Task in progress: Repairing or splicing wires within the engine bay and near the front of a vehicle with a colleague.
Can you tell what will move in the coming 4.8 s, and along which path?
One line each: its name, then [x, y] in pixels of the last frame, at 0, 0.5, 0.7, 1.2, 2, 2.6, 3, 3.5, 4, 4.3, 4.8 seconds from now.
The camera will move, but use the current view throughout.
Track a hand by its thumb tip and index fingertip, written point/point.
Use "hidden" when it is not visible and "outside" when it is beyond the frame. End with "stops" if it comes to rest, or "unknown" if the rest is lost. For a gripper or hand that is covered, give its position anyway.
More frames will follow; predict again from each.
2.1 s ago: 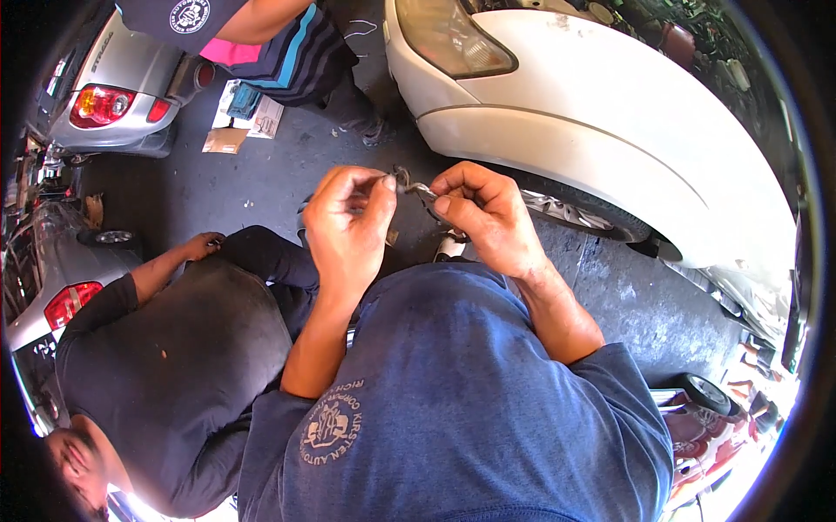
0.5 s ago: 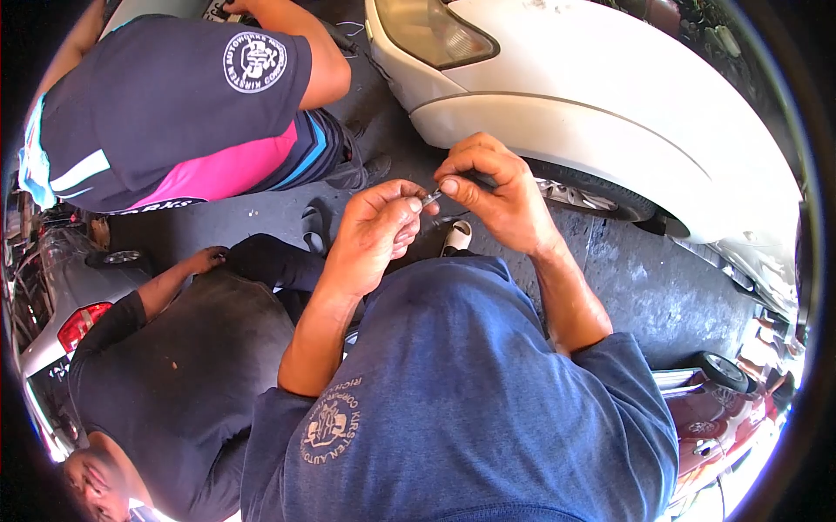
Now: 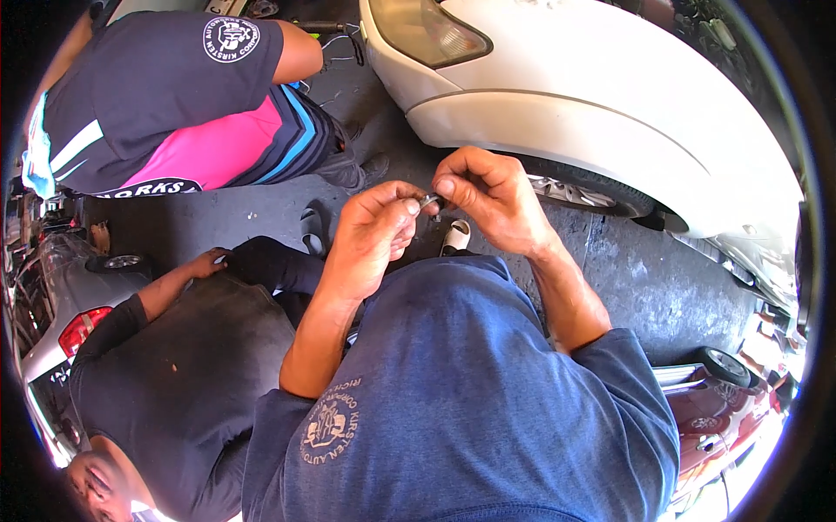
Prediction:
short twisted wire piece with black tape: [428, 200] [412, 198] [419, 203] [432, 189] [426, 180] [414, 152] [416, 162] [431, 159] [424, 159] [433, 158] [432, 165]
left hand: [414, 203]/[430, 211] [387, 207]/[406, 212] [389, 208]/[408, 218] [406, 203]/[411, 185] [412, 192]/[412, 189] [407, 171]/[411, 170] [401, 183]/[418, 192] [410, 191]/[402, 174] [406, 185]/[400, 182] [414, 186]/[412, 184] [421, 190]/[417, 190]
right hand: [441, 183]/[439, 182] [485, 150]/[490, 151] [462, 196]/[453, 155] [438, 200]/[432, 191] [440, 168]/[430, 177] [436, 149]/[442, 130] [449, 143]/[425, 149] [435, 156]/[435, 160] [418, 183]/[417, 174] [432, 177]/[432, 176] [434, 176]/[434, 179]

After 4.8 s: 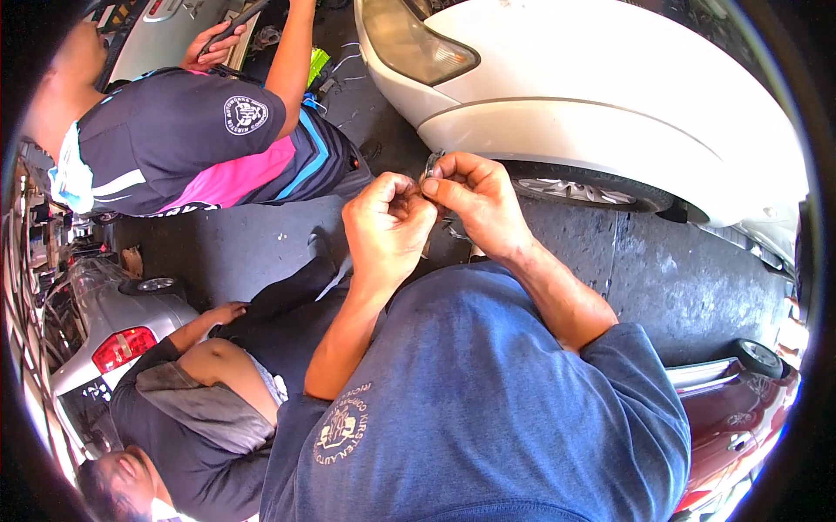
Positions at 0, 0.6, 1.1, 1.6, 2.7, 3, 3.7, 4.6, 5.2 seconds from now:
short twisted wire piece with black tape: [427, 171] [443, 182] [442, 182] [456, 185] [456, 177] [447, 172] [452, 168] [403, 172] [415, 166]
left hand: [421, 196]/[417, 196] [395, 201]/[402, 194] [428, 214]/[416, 210] [423, 205]/[422, 211] [438, 214]/[435, 198] [427, 199]/[422, 186] [402, 178]/[410, 195] [373, 142]/[396, 140] [402, 168]/[414, 156]
right hand: [427, 180]/[429, 184] [458, 164]/[456, 171] [445, 193]/[446, 192] [469, 183]/[462, 188] [485, 152]/[464, 153] [457, 164]/[446, 173] [463, 158]/[450, 159] [444, 153]/[402, 170] [427, 173]/[415, 177]

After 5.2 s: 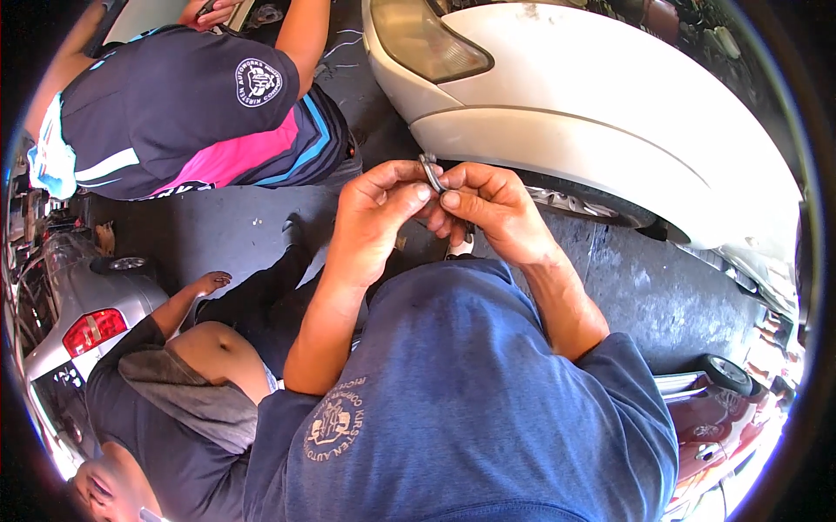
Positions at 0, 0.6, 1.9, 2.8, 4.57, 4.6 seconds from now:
short twisted wire piece with black tape: [435, 184] [436, 178] [458, 190] [461, 171] [459, 200] [460, 201]
left hand: [422, 185]/[435, 174] [400, 164]/[410, 160] [438, 188]/[462, 189] [440, 184]/[460, 202] [433, 206]/[456, 220] [434, 208]/[457, 222]
right hand: [446, 193]/[431, 195] [456, 195]/[436, 200] [457, 190]/[447, 180] [472, 152]/[456, 163] [488, 175]/[464, 185] [490, 176]/[466, 186]

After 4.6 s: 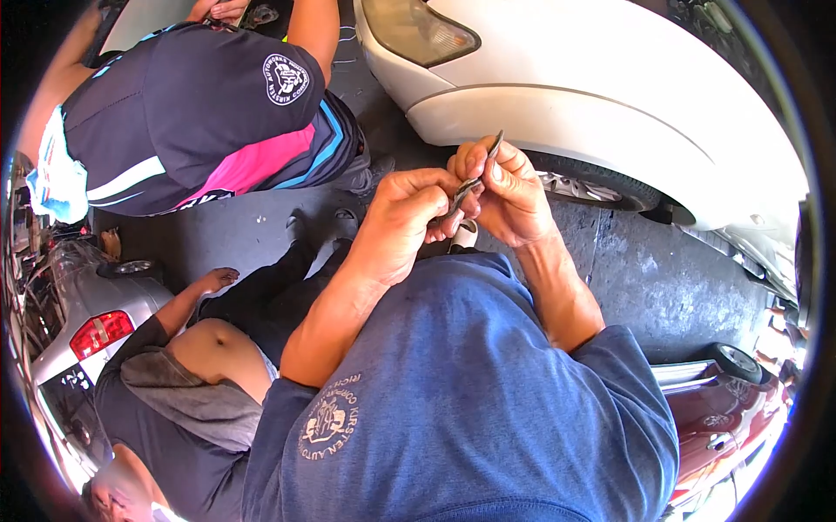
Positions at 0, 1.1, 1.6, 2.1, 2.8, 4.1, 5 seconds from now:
short twisted wire piece with black tape: [472, 185] [484, 201] [440, 203] [448, 219] [466, 226] [458, 224] [468, 215]
left hand: [446, 192]/[469, 206] [457, 220]/[477, 233] [422, 209]/[426, 219] [441, 223]/[430, 240] [463, 218]/[462, 239] [455, 209]/[445, 234] [466, 206]/[462, 227]
right hand: [499, 159]/[476, 171] [522, 177]/[499, 185] [515, 200]/[511, 186] [454, 223]/[438, 222] [472, 224]/[462, 226] [466, 224]/[450, 225] [478, 219]/[459, 216]

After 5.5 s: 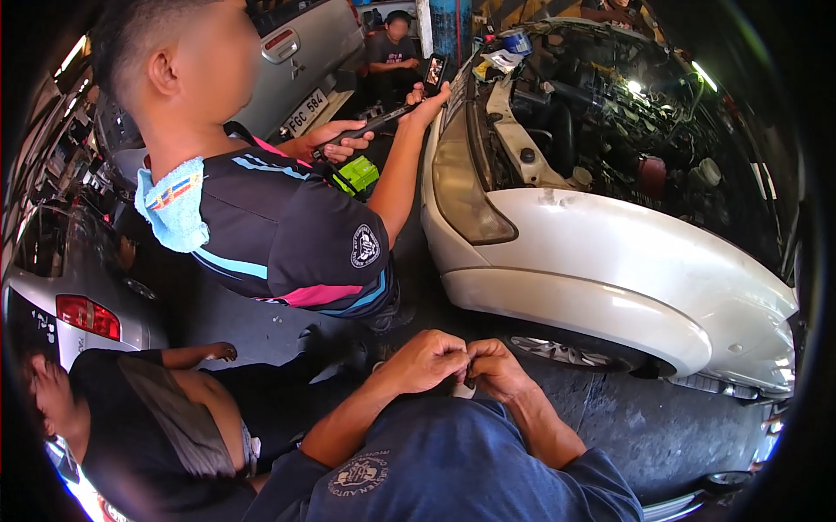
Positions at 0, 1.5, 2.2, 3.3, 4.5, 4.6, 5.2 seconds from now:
short twisted wire piece with black tape: [468, 364] [469, 355] [470, 351] [464, 350] [463, 335] [465, 338] [467, 347]
left hand: [466, 359]/[461, 373] [469, 348]/[466, 362] [470, 343]/[466, 357] [463, 345]/[458, 356] [456, 336]/[461, 329] [456, 338]/[457, 335] [459, 355]/[459, 355]
right hand: [469, 372]/[462, 368] [475, 357]/[465, 357] [475, 358]/[465, 354] [471, 355]/[458, 355] [474, 344]/[468, 337] stops

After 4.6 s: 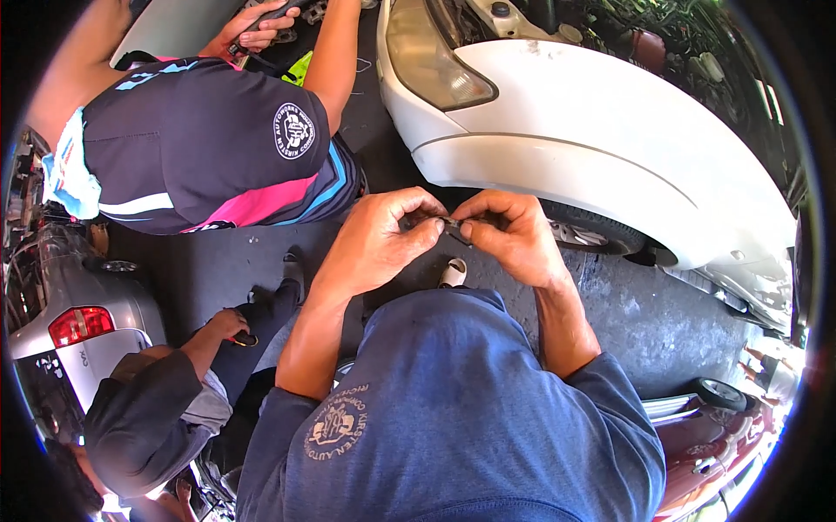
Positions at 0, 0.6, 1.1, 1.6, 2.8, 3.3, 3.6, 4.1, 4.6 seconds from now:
short twisted wire piece with black tape: [451, 224] [454, 235] [449, 234] [441, 241] [469, 303] [470, 305] [468, 305] [468, 315] [466, 312]
left hand: [439, 226]/[440, 221] [445, 247]/[445, 246] [445, 243]/[449, 243] [435, 240]/[447, 243] [460, 297]/[470, 301] [461, 305]/[470, 308] [462, 309]/[471, 307] [461, 318]/[472, 319] [458, 315]/[469, 311]
right hand: [465, 231]/[456, 220] [464, 235]/[456, 218] [455, 233]/[450, 223] [450, 239]/[445, 230] [476, 305]/[473, 300] [476, 306]/[475, 300] [475, 306]/[472, 300] stops

